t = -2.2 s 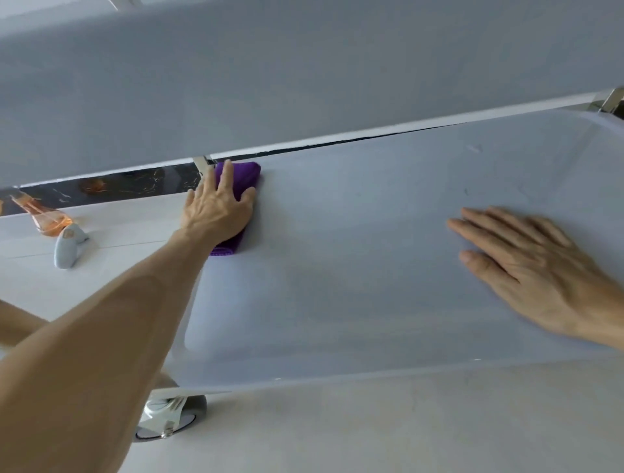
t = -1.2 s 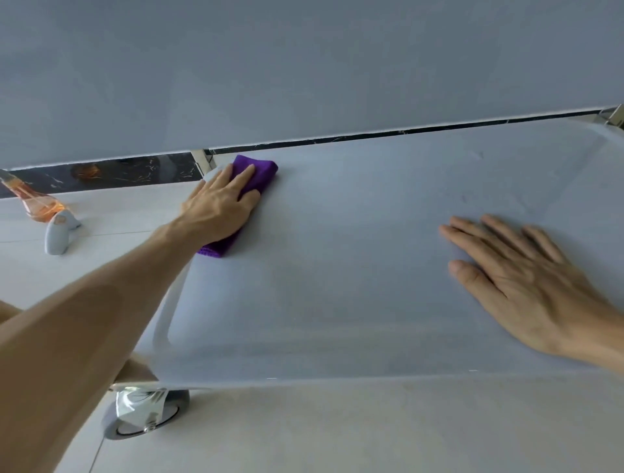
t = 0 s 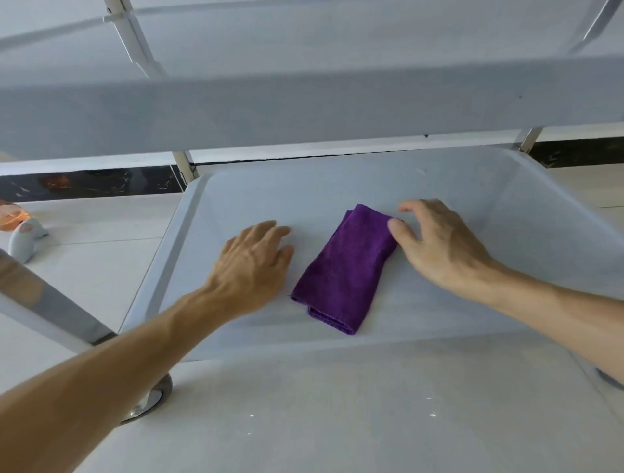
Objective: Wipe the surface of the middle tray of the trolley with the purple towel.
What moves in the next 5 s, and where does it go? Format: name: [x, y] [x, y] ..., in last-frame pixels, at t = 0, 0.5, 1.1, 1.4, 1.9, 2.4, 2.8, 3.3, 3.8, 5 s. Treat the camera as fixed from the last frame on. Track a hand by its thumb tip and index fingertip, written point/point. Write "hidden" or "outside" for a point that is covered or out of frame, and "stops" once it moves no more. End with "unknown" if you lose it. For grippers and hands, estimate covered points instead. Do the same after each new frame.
purple towel: [346, 268] [424, 275] [441, 280] [408, 297] [477, 225] [406, 240] [500, 222] [338, 231] [432, 192] [541, 252]
left hand: [288, 245]/[288, 225] [279, 257]/[278, 228] [338, 247]/[338, 214] [321, 251]/[318, 223] [319, 253]/[317, 222] [294, 270]/[298, 235] [286, 275]/[291, 239] [283, 273]/[289, 238] [280, 271]/[287, 235] [324, 256]/[319, 236]
right hand: [392, 218]/[398, 209] [408, 287]/[386, 250] [404, 265]/[409, 226] [388, 284]/[374, 245] [445, 205]/[453, 201] [383, 233]/[371, 207] [479, 201]/[475, 187] [324, 227]/[300, 207] [419, 182]/[410, 168] [526, 247]/[508, 220]

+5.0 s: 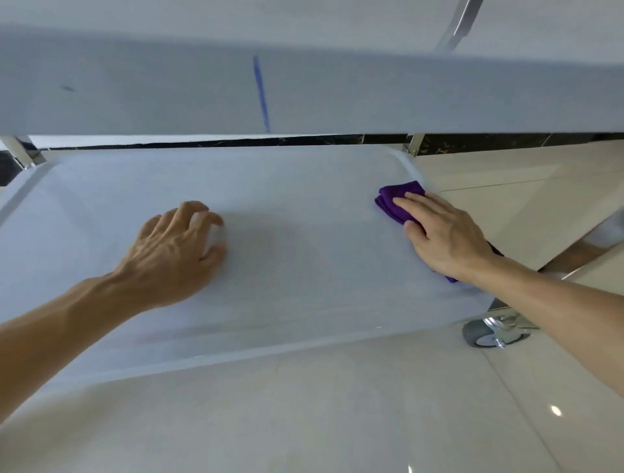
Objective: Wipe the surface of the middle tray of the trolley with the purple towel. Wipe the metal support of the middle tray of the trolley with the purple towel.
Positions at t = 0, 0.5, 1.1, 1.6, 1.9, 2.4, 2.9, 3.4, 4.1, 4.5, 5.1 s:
purple towel: [424, 224] [409, 278] [415, 197] [396, 199] [403, 276] [455, 244] [426, 231] [576, 244] outside [589, 107] [491, 188]
left hand: [222, 241]/[220, 221] [329, 265]/[327, 227] [328, 267]/[330, 226] [331, 267]/[333, 225] [331, 262]/[332, 225] [332, 268]/[332, 227] [325, 249]/[327, 218] [398, 236]/[412, 209] [503, 85]/[539, 7] [484, 55]/outside [432, 41]/outside
right hand: [411, 220]/[398, 197] [400, 286]/[379, 259] [402, 181]/[400, 180] [384, 191]/[379, 174] [392, 281]/[374, 246] [444, 228]/[451, 204] [427, 225]/[410, 201] [580, 216]/[574, 169] [603, 116]/outside [536, 109]/outside [484, 161]/[521, 153]

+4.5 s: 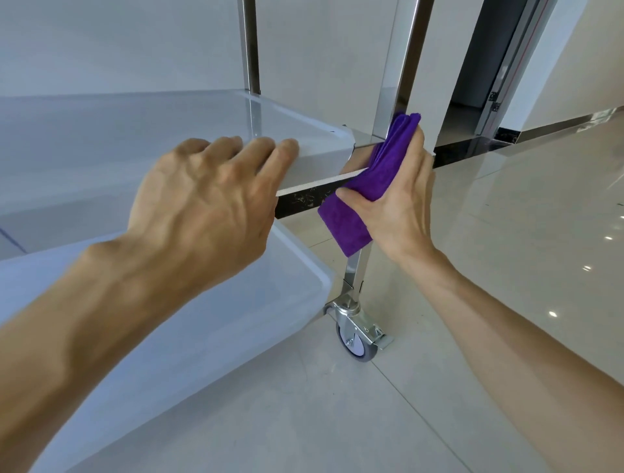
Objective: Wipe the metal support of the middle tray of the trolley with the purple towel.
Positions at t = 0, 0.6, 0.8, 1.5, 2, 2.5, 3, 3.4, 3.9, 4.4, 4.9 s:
purple towel: [371, 187] [342, 249] [351, 185] [357, 288] [231, 325] outside hidden hidden hidden outside hidden
left hand: [257, 185]/[275, 140] [220, 176]/[272, 131] [220, 174]/[270, 132] [252, 187]/[287, 155] [240, 288]/[233, 307] outside unknown
right hand: [338, 194]/[413, 129] [328, 230]/[354, 217] [334, 166]/[369, 153] [337, 287]/[363, 250] [223, 352]/[214, 275] [49, 465]/[34, 421] unknown

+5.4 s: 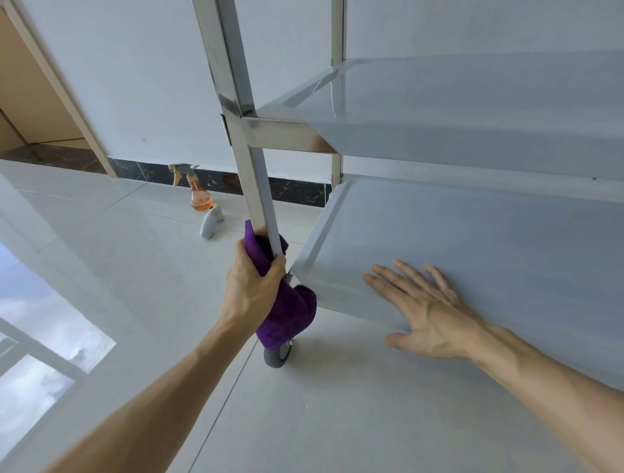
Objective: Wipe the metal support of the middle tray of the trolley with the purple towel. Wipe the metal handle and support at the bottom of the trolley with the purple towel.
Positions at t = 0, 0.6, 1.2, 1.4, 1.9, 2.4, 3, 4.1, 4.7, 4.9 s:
purple towel: [280, 291] [319, 294] hidden hidden hidden hidden hidden hidden hidden hidden
left hand: [278, 258]/[269, 244] [307, 237]/[317, 236] unknown
right hand: [383, 336]/[367, 271] [326, 300]/[306, 255] outside unknown

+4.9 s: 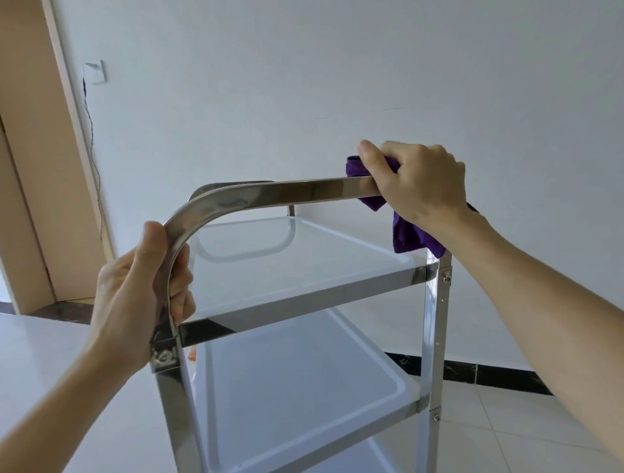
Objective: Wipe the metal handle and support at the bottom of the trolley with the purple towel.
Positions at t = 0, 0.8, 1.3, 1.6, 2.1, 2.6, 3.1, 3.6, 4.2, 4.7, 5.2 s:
purple towel: [402, 205] [442, 306] [393, 280] [301, 309] [311, 303] [253, 319] [205, 357] outside [210, 466] [350, 418] [217, 472]
left hand: [146, 216]/[187, 265] [163, 226]/[193, 251] [158, 230]/[193, 252] [157, 236]/[193, 255] [117, 234]/[160, 254] [127, 235]/[167, 257] [122, 241]/[158, 262] [143, 270]/[148, 255] [173, 396]/[120, 350] [175, 396]/[127, 354] [160, 401]/[117, 352]
right hand: [368, 141]/[393, 184] [460, 257]/[448, 267] [377, 258]/[378, 250] [268, 286]/[277, 282] [292, 289]/[296, 273] [232, 299]/[245, 286] [216, 368]/[213, 349] outside/[197, 450] outside/[191, 460] [361, 443]/[348, 398] outside/[215, 449]

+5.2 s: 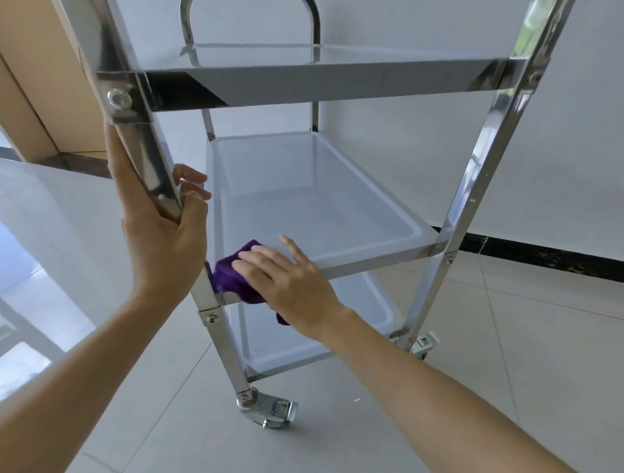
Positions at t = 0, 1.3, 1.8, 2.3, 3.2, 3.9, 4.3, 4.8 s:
purple towel: [249, 277] [375, 315] [372, 339] [265, 363] [383, 349] [543, 206] [535, 135] [422, 141]
three-tier metal trolley: [307, 200] [307, 200] [307, 200] [307, 200] [307, 200] [307, 200] [304, 209] [265, 207]
left hand: [184, 192]/[119, 119] [257, 338]/[226, 316] [240, 345]/[236, 323] [238, 346]/[235, 320] [245, 337]/[231, 348] outside outside outside
right hand: [271, 283]/[245, 259] [379, 307]/[373, 286] [376, 355]/[355, 316] [262, 370]/[244, 349] [386, 336]/[375, 311] [550, 197]/[585, 147] [556, 121]/[584, 74] [420, 102]/[472, 51]

